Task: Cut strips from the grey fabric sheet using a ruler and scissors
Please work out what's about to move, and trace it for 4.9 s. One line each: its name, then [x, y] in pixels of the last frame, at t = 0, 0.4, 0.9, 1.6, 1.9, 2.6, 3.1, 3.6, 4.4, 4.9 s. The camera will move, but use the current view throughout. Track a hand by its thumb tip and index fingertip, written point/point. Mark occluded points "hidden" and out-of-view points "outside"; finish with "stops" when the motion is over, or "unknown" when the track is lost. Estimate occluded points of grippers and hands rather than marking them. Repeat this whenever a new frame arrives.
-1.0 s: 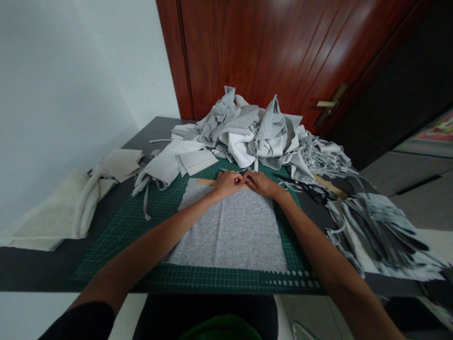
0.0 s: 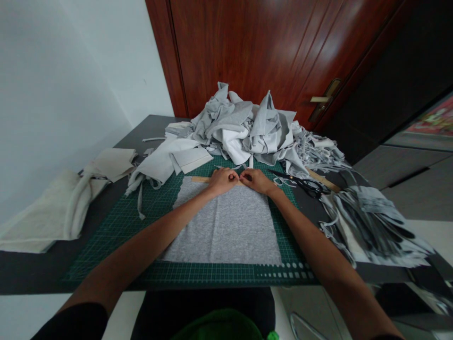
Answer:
black scissors: [301, 182] [301, 182] [301, 182] [301, 182] [301, 182] [301, 182] [301, 182] [297, 179] [302, 183] [324, 182]
right hand: [241, 179]/[239, 181] [241, 179]/[240, 181] [242, 179]/[241, 181] [241, 179]/[241, 181] [241, 179]/[240, 182] [241, 179]/[241, 182] [241, 179]/[240, 182] [301, 179]/[299, 180] [312, 193]/[310, 191] [323, 189]/[325, 190]

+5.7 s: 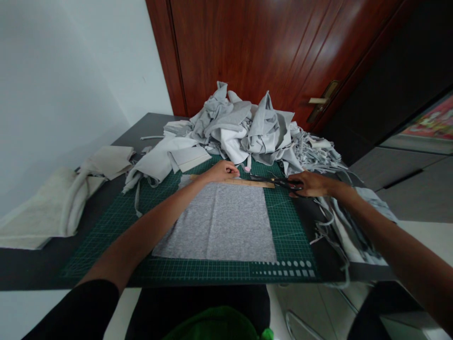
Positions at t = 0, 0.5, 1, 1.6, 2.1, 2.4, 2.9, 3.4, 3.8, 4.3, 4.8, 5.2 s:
black scissors: [277, 182] [264, 181] [259, 180] [258, 181] [258, 181] [258, 181] [258, 180] [260, 180] [276, 179] [290, 180] [292, 180] [296, 182]
thin grey fabric strip: [238, 175] [238, 175] [239, 174] [238, 175] [238, 174] [238, 174] [238, 173] [238, 168] [232, 165] [230, 165] [227, 167] [227, 167]
left hand: [240, 176]/[238, 178] [239, 176]/[239, 178] [240, 176]/[240, 178] [239, 175]/[239, 177] [239, 175]/[238, 177] [239, 175]/[239, 177] [237, 175]/[238, 177] [238, 169]/[236, 173] [232, 164]/[230, 167] [228, 163]/[229, 165] [219, 180]/[224, 178] [198, 181]/[203, 179]
right hand: [290, 195]/[291, 191] [277, 192]/[280, 188] [271, 191]/[275, 187] [269, 192]/[273, 188] [267, 192]/[271, 189] [267, 192]/[271, 189] [270, 191]/[270, 191] [272, 191]/[272, 190] [282, 192]/[286, 192] [294, 191]/[299, 189] [300, 195]/[301, 191] [293, 182]/[294, 183]

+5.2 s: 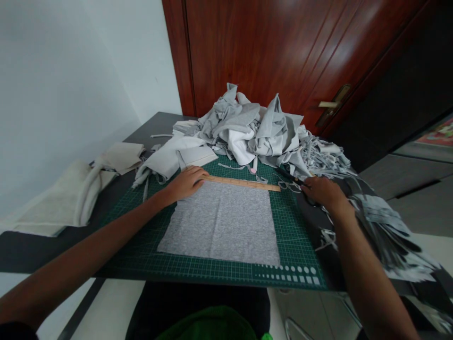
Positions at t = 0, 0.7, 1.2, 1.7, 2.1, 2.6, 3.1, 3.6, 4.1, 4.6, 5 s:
wooden ruler: [238, 182] [235, 183] [229, 182] [224, 182] [224, 180] [223, 180] [223, 180] [223, 180] [224, 180] [227, 180] [247, 178]
left hand: [203, 180]/[208, 178] [197, 178]/[198, 177] [192, 178]/[193, 177] [185, 178]/[187, 177] [185, 177]/[187, 176] [186, 177]/[188, 177] [185, 177]/[187, 178] [189, 181]/[188, 178] [189, 181]/[189, 177] [188, 173]/[192, 164] [210, 196]/[219, 197]
right hand: [298, 185]/[300, 187] [269, 191]/[267, 187] [267, 192]/[266, 187] [260, 191]/[257, 186] [260, 187]/[256, 184] [262, 187]/[257, 185] [262, 187]/[257, 185] [262, 187]/[257, 184] [263, 188]/[257, 185] [267, 191]/[260, 186] [284, 188]/[277, 183]

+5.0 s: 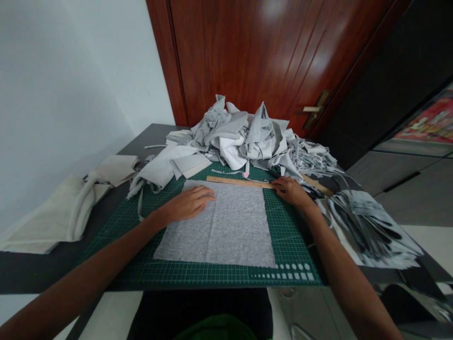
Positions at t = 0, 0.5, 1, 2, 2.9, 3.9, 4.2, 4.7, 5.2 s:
grey fabric sheet: [217, 221] [217, 221] [217, 221] [219, 227] [215, 230] stops
left hand: [205, 202]/[214, 203] [224, 245]/[232, 229] [205, 229]/[202, 209] [196, 221]/[207, 204] [203, 229]/[211, 208] [209, 220]/[218, 204] [206, 210]/[211, 195] [207, 212]/[210, 194] [200, 200]/[204, 188]
right hand: [277, 189]/[271, 185] [258, 193]/[248, 189] [259, 194]/[253, 194] [273, 217]/[270, 224] [242, 215]/[233, 207] [248, 202]/[239, 193] [248, 204]/[238, 199] [249, 203]/[240, 197] [272, 186]/[269, 182]

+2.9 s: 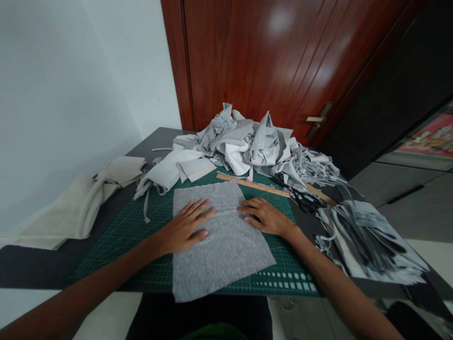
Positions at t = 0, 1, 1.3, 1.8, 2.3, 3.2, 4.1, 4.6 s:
wooden ruler: [253, 184] [253, 184] [253, 184] [253, 184] [253, 184] [253, 184] [253, 175] [235, 185]
left hand: [206, 232]/[215, 212] [212, 223]/[222, 208] [210, 213]/[215, 198] [210, 215]/[214, 198] [204, 203]/[208, 191] [239, 283]/[253, 257] [253, 311]/[274, 299] [203, 205]/[212, 188]
right hand: [245, 220]/[236, 212] [251, 207]/[242, 198] [251, 209]/[242, 204] [252, 208]/[243, 202] [275, 192]/[272, 189] [276, 190]/[275, 190] [284, 186]/[277, 182] [270, 192]/[261, 187]

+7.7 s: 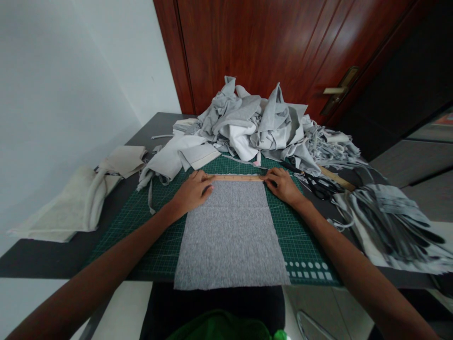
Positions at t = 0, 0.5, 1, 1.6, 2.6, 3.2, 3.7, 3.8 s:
left hand: [210, 187]/[218, 178] [197, 179]/[201, 169] [195, 181]/[198, 183] [254, 175]/[256, 176] [257, 172]/[257, 175] [255, 170]/[259, 172] [257, 173]/[257, 177] [257, 173]/[257, 176]

